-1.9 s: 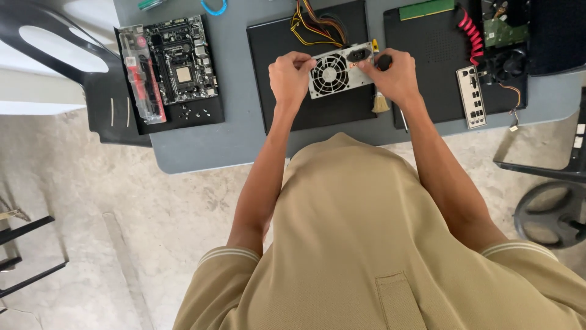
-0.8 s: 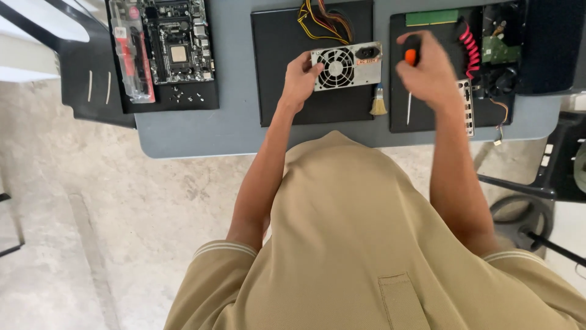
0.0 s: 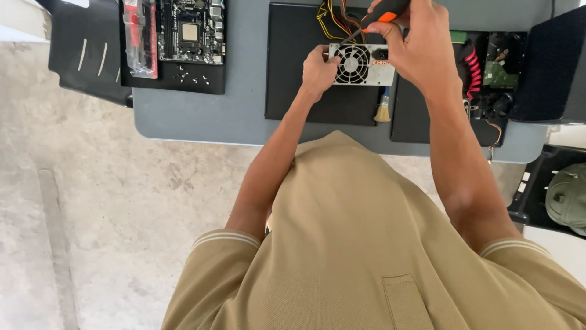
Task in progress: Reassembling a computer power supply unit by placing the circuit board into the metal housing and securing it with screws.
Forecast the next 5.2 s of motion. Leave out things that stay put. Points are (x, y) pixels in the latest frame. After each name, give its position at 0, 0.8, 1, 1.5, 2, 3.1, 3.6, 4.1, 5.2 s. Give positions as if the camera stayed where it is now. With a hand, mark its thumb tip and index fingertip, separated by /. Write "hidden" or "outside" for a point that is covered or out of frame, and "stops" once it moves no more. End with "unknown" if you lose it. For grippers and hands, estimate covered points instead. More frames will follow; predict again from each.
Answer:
orange and black screwdriver: (374, 19) (374, 18) (376, 18) (373, 21) (369, 25) hidden hidden (358, 26) (357, 24)
right hand: (379, 18)/(382, 4) (382, 15)/(383, 5) (384, 15)/(384, 7) (381, 19)/(385, 7) (372, 29)/(379, 10) unknown

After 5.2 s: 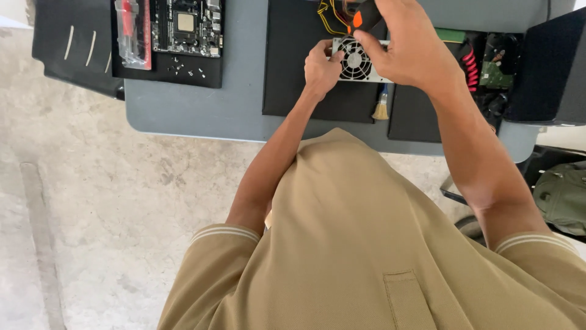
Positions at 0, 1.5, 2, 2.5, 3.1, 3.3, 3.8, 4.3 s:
open silver power supply unit with fan grille and wires: (362, 60) (361, 69) (364, 65) (367, 63) (358, 66) (357, 66) (359, 66) (366, 73)
orange and black screwdriver: (361, 22) (286, 51) (445, 12) (407, 16) (372, 20) (369, 22) (370, 21) (371, 6)
left hand: (341, 51)/(336, 42) (342, 55)/(337, 34) (342, 56)/(342, 40) (341, 55)/(341, 40) (343, 56)/(344, 52) (343, 55)/(342, 50) (344, 54)/(331, 63) (349, 62)/(335, 70)
right hand: (360, 34)/(359, 10) (317, 30)/(308, 34) (419, 47)/(430, 39) unknown

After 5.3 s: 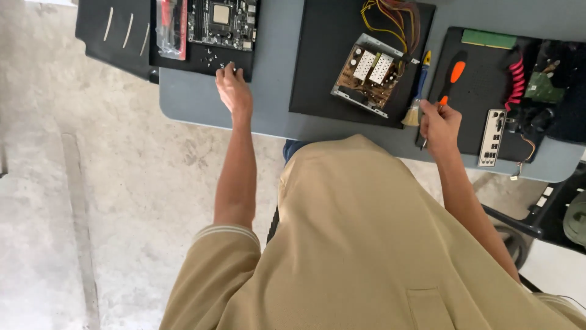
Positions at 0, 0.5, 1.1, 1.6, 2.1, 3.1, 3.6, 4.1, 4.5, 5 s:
open silver power supply unit with fan grille and wires: (369, 75) (369, 75) (369, 75) (369, 75) (375, 71) (397, 71) (399, 67) (400, 66) (405, 65) (407, 65)
orange and black screwdriver: (446, 95) (489, 73) (524, 96) (513, 103) (529, 84) (496, 102) (474, 102) (481, 91) (477, 82) (492, 85)
small metal screw: hidden hidden (395, 86) (402, 88) (410, 83) hidden hidden hidden hidden hidden
left hand: (238, 69)/(233, 62) (318, 66)/(318, 59) (386, 86)/(396, 83) (387, 90)/(397, 85) (381, 95)/(380, 64) (393, 64)/(374, 49) (396, 60)/(375, 46) (400, 58)/(373, 44) stops
right hand: (422, 99)/(428, 115) (464, 82)/(438, 88) (462, 80)/(455, 81) (450, 85)/(450, 88) (457, 76)/(462, 80) (445, 89)/(448, 91) (438, 89)/(439, 91) (433, 84)/(442, 83) (442, 82)/(435, 86) (472, 73)/(464, 76)

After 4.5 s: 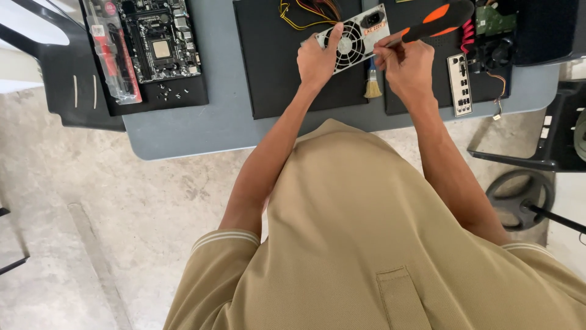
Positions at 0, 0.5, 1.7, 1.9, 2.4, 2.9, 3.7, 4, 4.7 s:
orange and black screwdriver: (414, 33) (422, 31) (423, 50) (426, 46) (430, 50) (423, 56) (401, 57) (404, 55) (408, 59)
right hand: (382, 44)/(377, 51) (397, 26)/(395, 31) (452, 47)/(456, 27) (451, 47)/(452, 33) (442, 38)/(471, 33) (438, 51)/(463, 41) (420, 61)/(419, 41) (414, 64)/(426, 39) (414, 64)/(435, 44)

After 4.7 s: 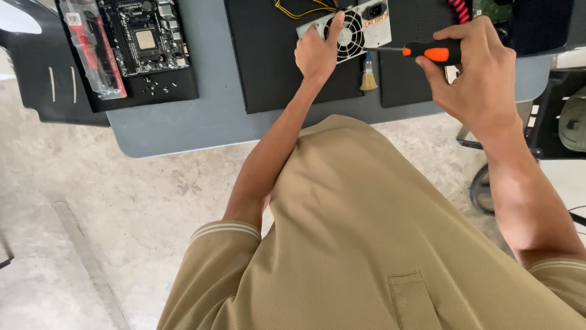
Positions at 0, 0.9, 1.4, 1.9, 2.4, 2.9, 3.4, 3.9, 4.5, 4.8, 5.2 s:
open silver power supply unit with fan grille and wires: (353, 33) (339, 37) (343, 36) (337, 35) (334, 31) (335, 27) (337, 27) (346, 27) (359, 21) stops
orange and black screwdriver: (415, 50) (384, 43) (389, 41) (383, 40) (379, 37) (378, 34) (380, 34) (403, 40) (415, 24) (411, 23) (404, 26)
left hand: (342, 26)/(313, 18) (309, 41)/(300, 52) (178, 88)/(175, 84) (242, 66)/(244, 65) (313, 61)/(314, 61) (309, 53)/(308, 55) (305, 50)/(298, 35) (324, 54)/(319, 46) (343, 46)/(341, 43) (343, 46)/(339, 41) (338, 47)/(337, 43)
right hand: (421, 56)/(444, 35) (356, 39)/(386, 49) (360, 38)/(390, 49) (355, 36)/(384, 48) (352, 33)/(382, 45) (352, 32)/(383, 45) (354, 31)/(381, 43) (385, 28)/(403, 32) (425, 7)/outside (422, 6)/(441, 0) (412, 20)/(419, 10)

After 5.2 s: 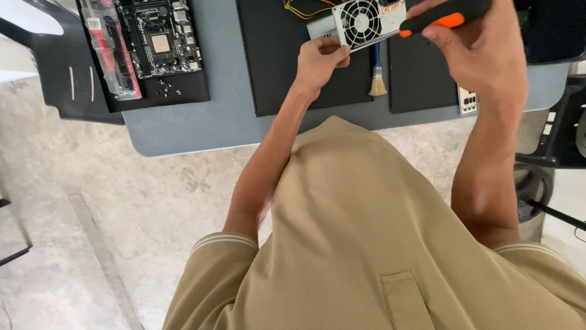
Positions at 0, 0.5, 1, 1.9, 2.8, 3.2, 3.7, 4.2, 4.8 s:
open silver power supply unit with fan grille and wires: (366, 22) (370, 20) (373, 19) (371, 22) (366, 36) (368, 38) (339, 59) (332, 67) (332, 64)
orange and black screwdriver: (416, 26) (419, 28) (418, 38) (415, 56) (382, 97) (390, 99) (447, 68) (418, 57) (428, 7)
left hand: (348, 47)/(346, 43) (349, 43)/(346, 38) (349, 45)/(346, 36) (351, 46)/(349, 43) (348, 47)/(333, 65) (350, 50)/(333, 65) (320, 87)/(304, 89) (308, 100)/(299, 93) (306, 101)/(302, 97)
right hand: (423, 19)/(432, 10) (443, 20)/(450, 10) (425, 29)/(462, 14) (431, 45)/(460, 45) (398, 99)/(414, 83) (405, 98)/(421, 85) (452, 73)/(460, 77) (402, 76)/(417, 65) (354, 29)/(359, 35)

